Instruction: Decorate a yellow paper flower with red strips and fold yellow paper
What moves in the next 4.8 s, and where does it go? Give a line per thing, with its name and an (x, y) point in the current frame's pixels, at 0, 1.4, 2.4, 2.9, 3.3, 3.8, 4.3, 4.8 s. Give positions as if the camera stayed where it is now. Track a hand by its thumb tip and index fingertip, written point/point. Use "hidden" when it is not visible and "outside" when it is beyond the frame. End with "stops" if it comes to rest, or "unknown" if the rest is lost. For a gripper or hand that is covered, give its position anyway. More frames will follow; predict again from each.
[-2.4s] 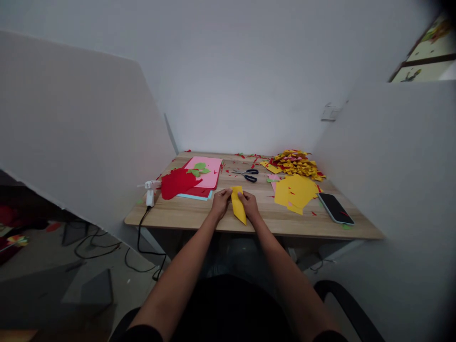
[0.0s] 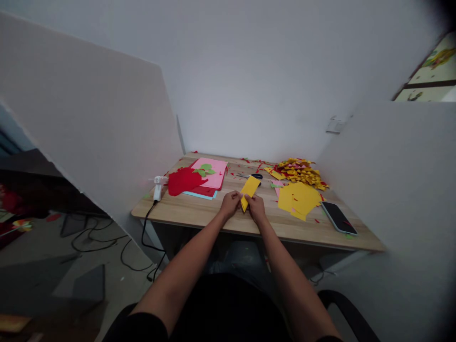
folded yellow paper: (249, 190) (244, 212) (243, 209) (245, 211) (237, 200) (238, 202) (242, 189) (248, 189)
left hand: (243, 192)/(241, 198) (244, 195)/(243, 200) (239, 192)/(238, 198) (242, 194)/(240, 201) (226, 186)/(228, 191) (231, 187)/(231, 193) unknown
right hand: (245, 194)/(244, 198) (247, 194)/(249, 198) (247, 193)/(247, 197) (245, 195)/(246, 199) (240, 196)/(245, 203) (237, 199)/(240, 206) (261, 188)/(255, 195) (250, 191)/(252, 197)

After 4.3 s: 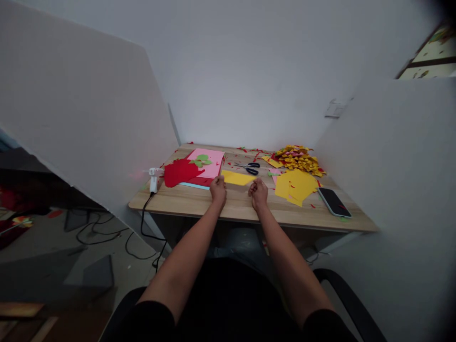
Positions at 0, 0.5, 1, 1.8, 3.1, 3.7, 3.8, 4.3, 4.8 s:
right hand: (257, 177)/(252, 183) (247, 180)/(249, 186) (244, 181)/(245, 186) (247, 180)/(249, 187) (243, 183)/(246, 189) (243, 183)/(246, 189) (243, 183)/(246, 189) (251, 179)/(252, 187) (250, 179)/(252, 186)

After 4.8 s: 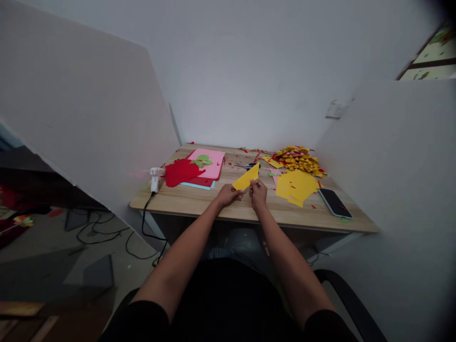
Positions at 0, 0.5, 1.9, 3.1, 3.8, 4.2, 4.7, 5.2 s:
folded yellow paper: (247, 179) (246, 178) (244, 172) (237, 172) (237, 174) (233, 178) (235, 182) (233, 183)
left hand: (245, 192)/(241, 194) (243, 192)/(241, 194) (236, 182)/(237, 191) (239, 184)/(239, 189) (236, 183)/(237, 188) (229, 177)/(230, 185) (233, 180)/(230, 186) (225, 175)/(224, 180)
right hand: (251, 179)/(252, 186) (249, 181)/(251, 187) (239, 185)/(240, 192) (240, 185)/(240, 192) (237, 187)/(239, 196) stops

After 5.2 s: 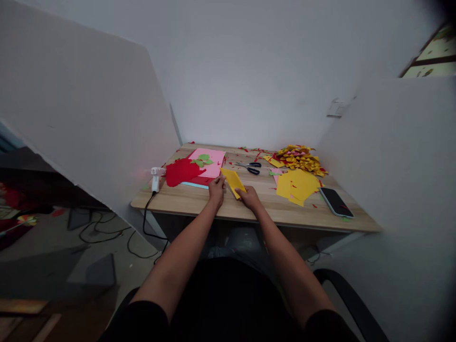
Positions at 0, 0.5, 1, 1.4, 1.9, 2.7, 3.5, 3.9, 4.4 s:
right hand: (236, 189)/(239, 197) (237, 187)/(240, 195) (247, 179)/(248, 188) (250, 178)/(247, 185) (239, 185)/(241, 192) (246, 180)/(245, 189) (246, 181)/(246, 189) (244, 182)/(245, 191) (241, 184)/(243, 192)

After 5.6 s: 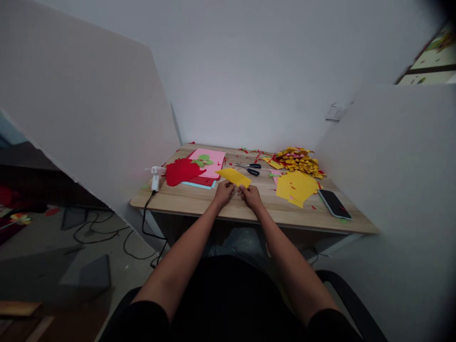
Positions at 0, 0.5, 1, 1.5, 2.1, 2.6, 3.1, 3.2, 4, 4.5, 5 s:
left hand: (236, 181)/(234, 187) (236, 182)/(235, 187) (236, 181)/(236, 187) (236, 181)/(236, 187) (236, 180)/(233, 187) (227, 177)/(224, 184) (239, 185)/(236, 187) (240, 186)/(237, 187) (234, 181)/(232, 185) (225, 176)/(225, 181) (219, 176)/(216, 179)
right hand: (240, 185)/(238, 193) (240, 185)/(238, 193) (239, 185)/(238, 193) (239, 185)/(238, 193) (239, 186)/(239, 194) (239, 186)/(239, 195) (242, 183)/(239, 193) (242, 183)/(239, 193) (234, 188)/(234, 199) (232, 192)/(237, 202) (234, 194)/(234, 198)

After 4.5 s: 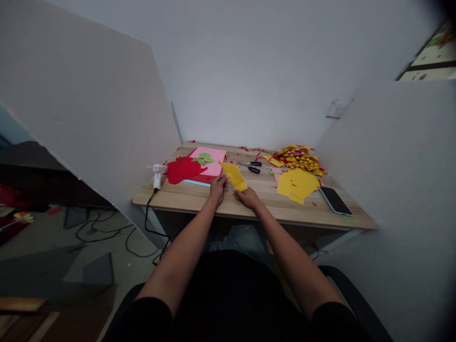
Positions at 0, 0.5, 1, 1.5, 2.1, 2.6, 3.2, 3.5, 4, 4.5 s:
left hand: (227, 173)/(227, 179) (220, 173)/(218, 177) (231, 176)/(228, 179) (242, 185)/(238, 185) (241, 186)/(239, 186) (239, 184)/(237, 184) (232, 176)/(232, 180) (238, 181)/(234, 185) (239, 181)/(235, 178) unknown
right hand: (234, 190)/(239, 199) (236, 192)/(236, 195) (239, 184)/(239, 189) (240, 182)/(241, 195) (242, 182)/(241, 188) (240, 183)/(240, 192) (239, 185)/(237, 191) (239, 184)/(239, 191) (239, 185)/(243, 190) (236, 188)/(241, 193)

